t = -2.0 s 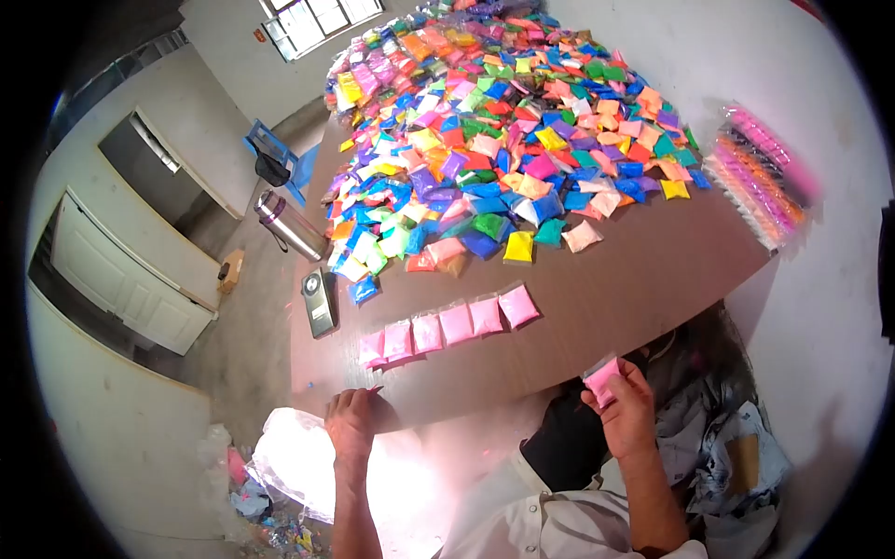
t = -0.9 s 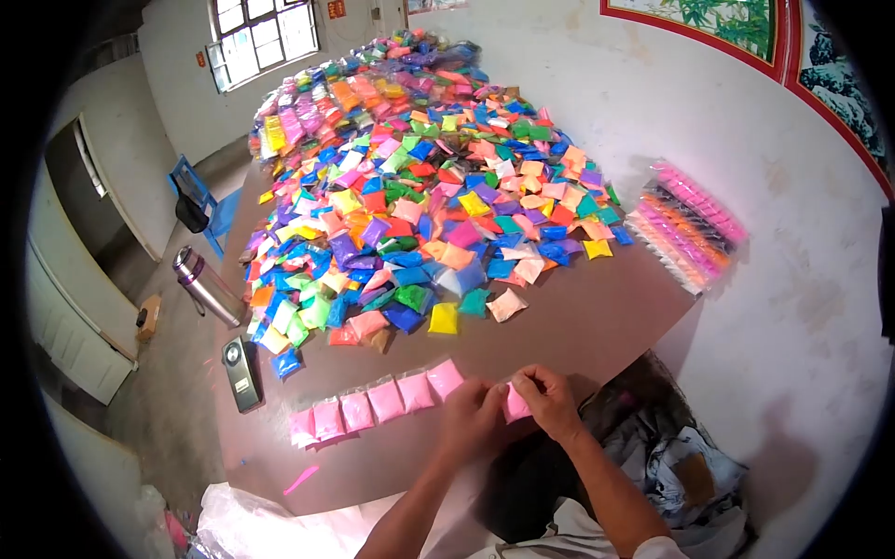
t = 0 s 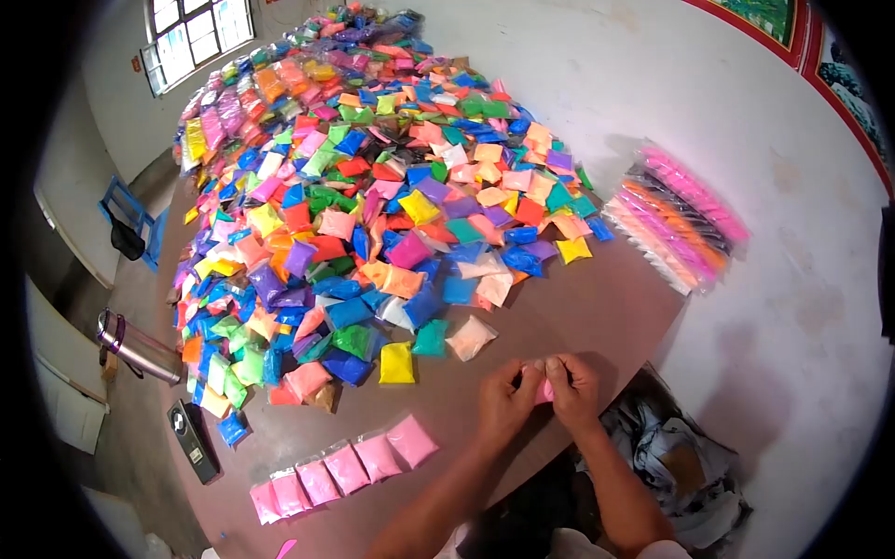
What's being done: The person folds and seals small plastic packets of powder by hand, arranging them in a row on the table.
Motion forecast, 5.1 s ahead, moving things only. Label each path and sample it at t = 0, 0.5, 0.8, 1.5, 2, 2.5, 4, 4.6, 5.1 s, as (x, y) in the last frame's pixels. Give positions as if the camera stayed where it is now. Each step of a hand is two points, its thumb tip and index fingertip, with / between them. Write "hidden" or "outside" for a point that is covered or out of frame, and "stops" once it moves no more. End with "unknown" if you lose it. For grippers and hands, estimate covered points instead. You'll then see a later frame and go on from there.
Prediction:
small pink powder packet: (544, 386) (541, 381) (545, 376) (549, 371) (551, 369) (542, 377) (547, 370) (548, 363) (551, 359)
left hand: (538, 365)/(533, 373) (536, 366)/(533, 376) (545, 367)/(540, 377) (557, 373)/(542, 384) (552, 374)/(540, 383) (536, 367)/(531, 373) (542, 367)/(529, 378) stops
right hand: (551, 363)/(544, 366) (551, 363)/(546, 368) (559, 360)/(553, 365) (565, 355)/(557, 359) (568, 354)/(558, 357) (556, 360)/(549, 361) (562, 361)/(555, 356) (563, 358)/(556, 351) (566, 357)/(563, 346)

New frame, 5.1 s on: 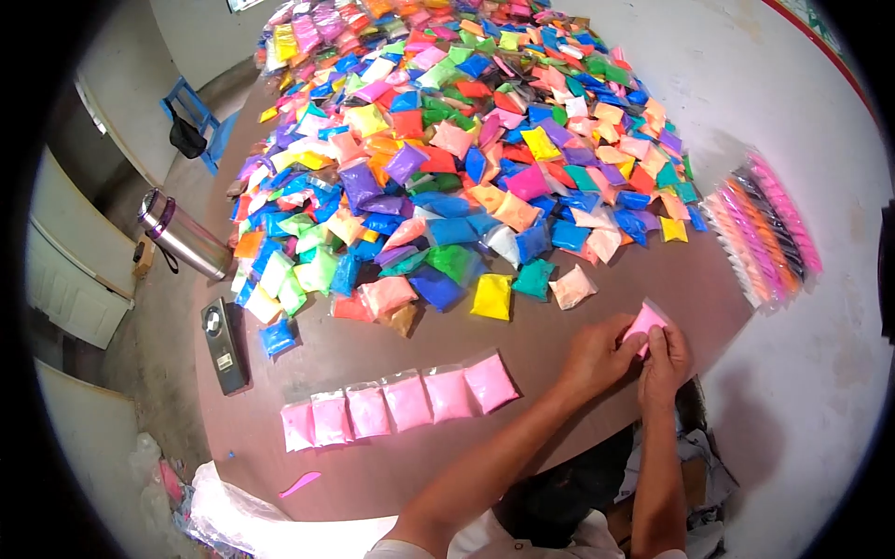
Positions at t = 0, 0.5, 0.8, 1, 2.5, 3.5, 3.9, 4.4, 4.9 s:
right hand: (658, 330)/(656, 318) (664, 328)/(660, 315) (662, 331)/(659, 321) (661, 331)/(658, 321) (647, 331)/(644, 324) (637, 335)/(636, 322) (643, 334)/(642, 323) (659, 332)/(658, 319) (655, 335)/(656, 322)

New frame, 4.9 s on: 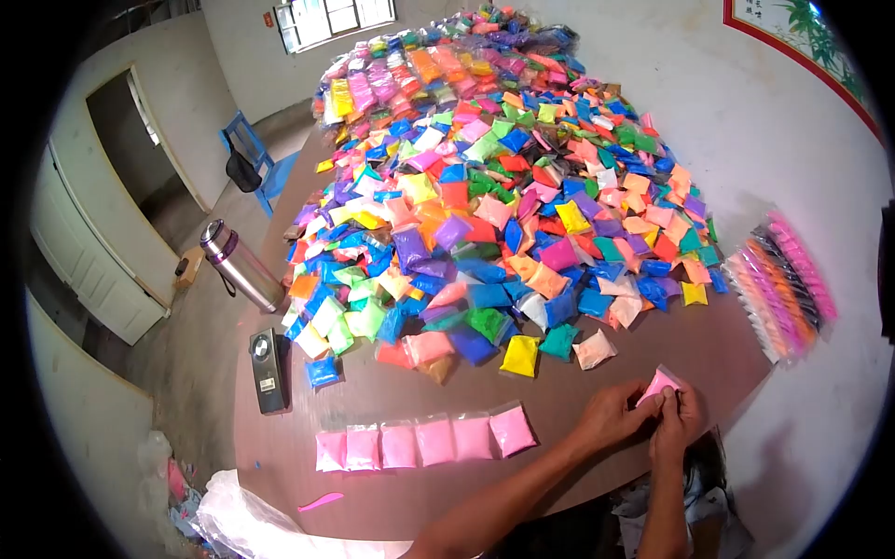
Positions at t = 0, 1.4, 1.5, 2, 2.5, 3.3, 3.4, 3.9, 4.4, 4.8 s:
small pink powder packet: (659, 389) (647, 396) (647, 396) (648, 393) (653, 389) (660, 387) (658, 388) (653, 394) (648, 401) (646, 402)
left hand: (658, 397)/(649, 396) (641, 383)/(644, 383) (641, 380)/(642, 381) (649, 391)/(647, 391) (647, 394)/(644, 391) (652, 395)/(649, 388) (652, 395)/(649, 388) (649, 390)/(651, 384) stops
right hand: (667, 392)/(668, 381) (660, 388)/(654, 382) (656, 389)/(650, 383) (659, 389)/(655, 379) (663, 386)/(660, 377) (667, 388)/(666, 376) (665, 389)/(664, 376) (661, 391)/(659, 379) (655, 393)/(653, 385) (660, 391)/(656, 387)

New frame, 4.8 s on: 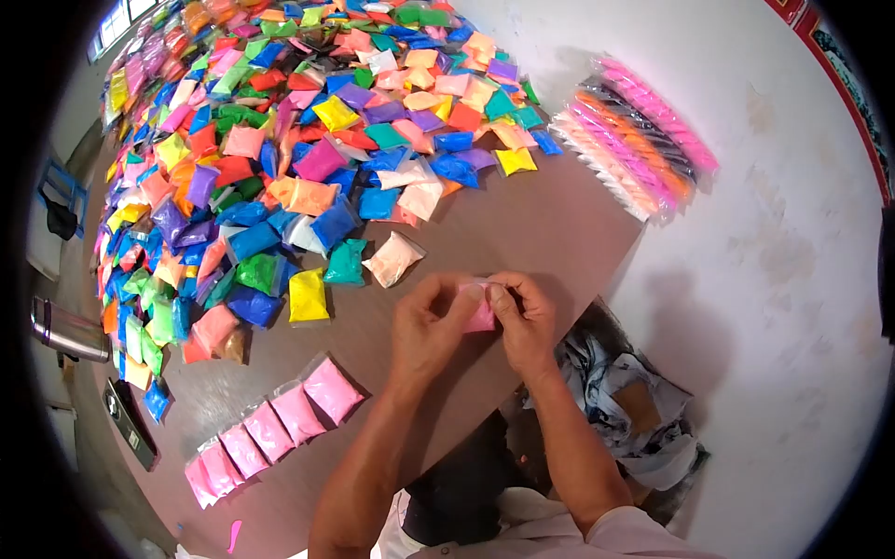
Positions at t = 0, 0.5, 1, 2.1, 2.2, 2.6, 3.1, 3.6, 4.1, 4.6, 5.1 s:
small pink powder packet: (478, 307) (483, 300) (490, 286) (496, 289) (498, 292) (490, 296) (487, 298) (484, 288) (484, 289) (467, 337) (406, 523)
left hand: (471, 286)/(474, 288) (470, 289)/(467, 291) (471, 292)/(462, 298) (479, 299)/(471, 301) (480, 297)/(472, 300) (473, 293)/(466, 299) (472, 288)/(468, 297) (474, 291)/(468, 298) (475, 300)/(475, 295) (485, 356)/(472, 348) (416, 526)/(411, 512)
right hand: (493, 289)/(488, 284) (494, 288)/(489, 276) (506, 280)/(499, 264) (510, 278)/(504, 273) (511, 280)/(505, 275) (503, 281)/(495, 276) (497, 285)/(488, 278) (498, 282)/(491, 272) (502, 282)/(496, 273) (496, 338)/(486, 320) (432, 522)/(422, 516)

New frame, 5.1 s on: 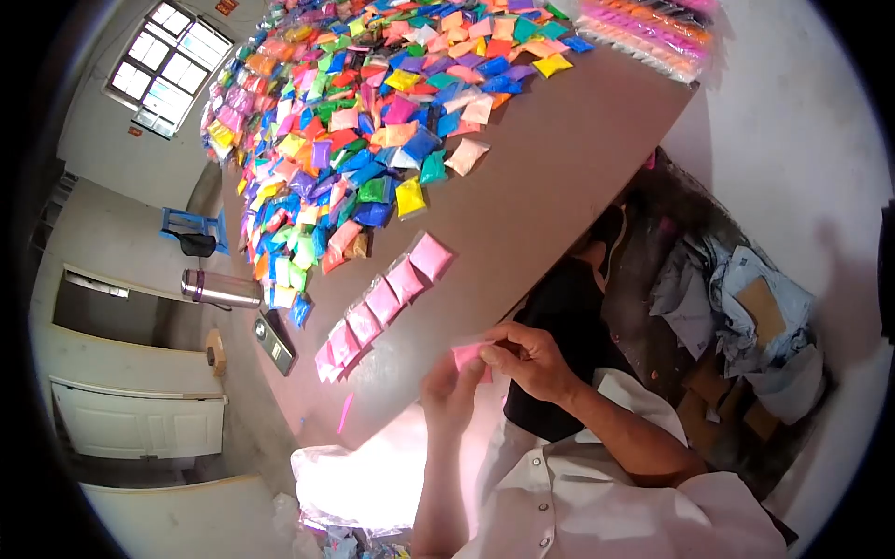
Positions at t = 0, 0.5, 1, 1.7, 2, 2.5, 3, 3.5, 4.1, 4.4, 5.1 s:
small pink powder packet: (471, 359) (473, 384) (471, 388) (370, 347) (360, 327) stops
left hand: (477, 359)/(479, 349) (457, 376)/(461, 376) (451, 379)/(455, 378) (348, 339)/(356, 342) (340, 314)/(341, 322) (333, 331)/(328, 328) (465, 349)/(463, 342) (515, 322)/(508, 307) (497, 294)/(504, 285) (498, 294)/(504, 290) (498, 286)/(503, 280)
right hand: (489, 351)/(483, 347) (478, 379)/(474, 371) (481, 395)/(484, 382) (485, 384)/(481, 374) (485, 380)/(482, 369) (485, 378)/(479, 368) (496, 367)/(489, 363) (490, 321)/(485, 318) (443, 275)/(441, 267) (435, 266)/(437, 260) (434, 263)/(432, 257)

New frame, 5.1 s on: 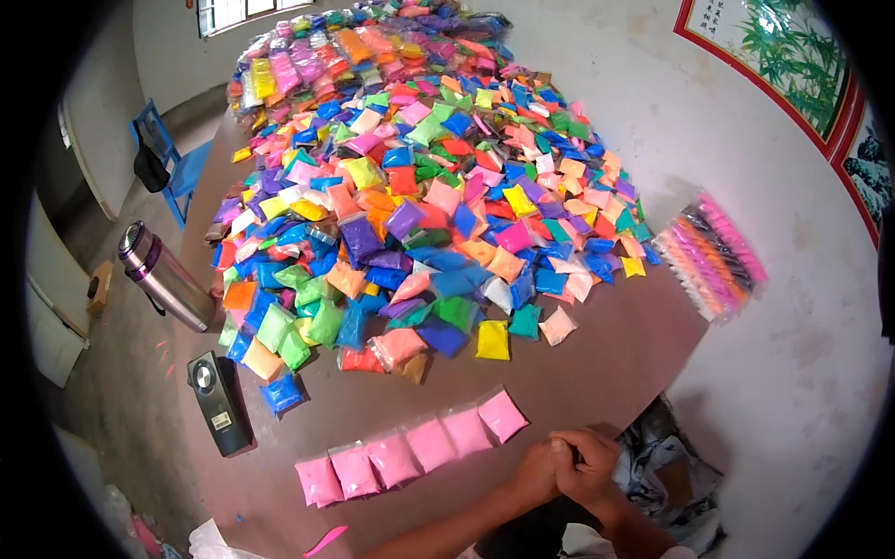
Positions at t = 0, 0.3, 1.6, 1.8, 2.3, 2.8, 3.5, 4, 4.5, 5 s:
small pink powder packet: hidden hidden (490, 169) (527, 171) (600, 458) (590, 443) (580, 439) (582, 428) stops
left hand: (580, 465)/(578, 458) (581, 451)/(579, 445) (603, 449)/(607, 441) (598, 446)/(603, 441) (604, 450)/(601, 434) (590, 438)/(589, 435) (580, 420)/(583, 419) (580, 421)/(584, 418) (585, 432)/(578, 429) (585, 438)/(577, 424)
right hand: (559, 442)/(559, 436) (557, 431)/(558, 424) (501, 178)/(500, 169) (545, 178)/(545, 169) (615, 451)/(611, 448) (601, 441)/(598, 440) (592, 421)/(588, 420) (588, 422)/(584, 412) (601, 417)/(593, 413) (599, 416)/(592, 412)

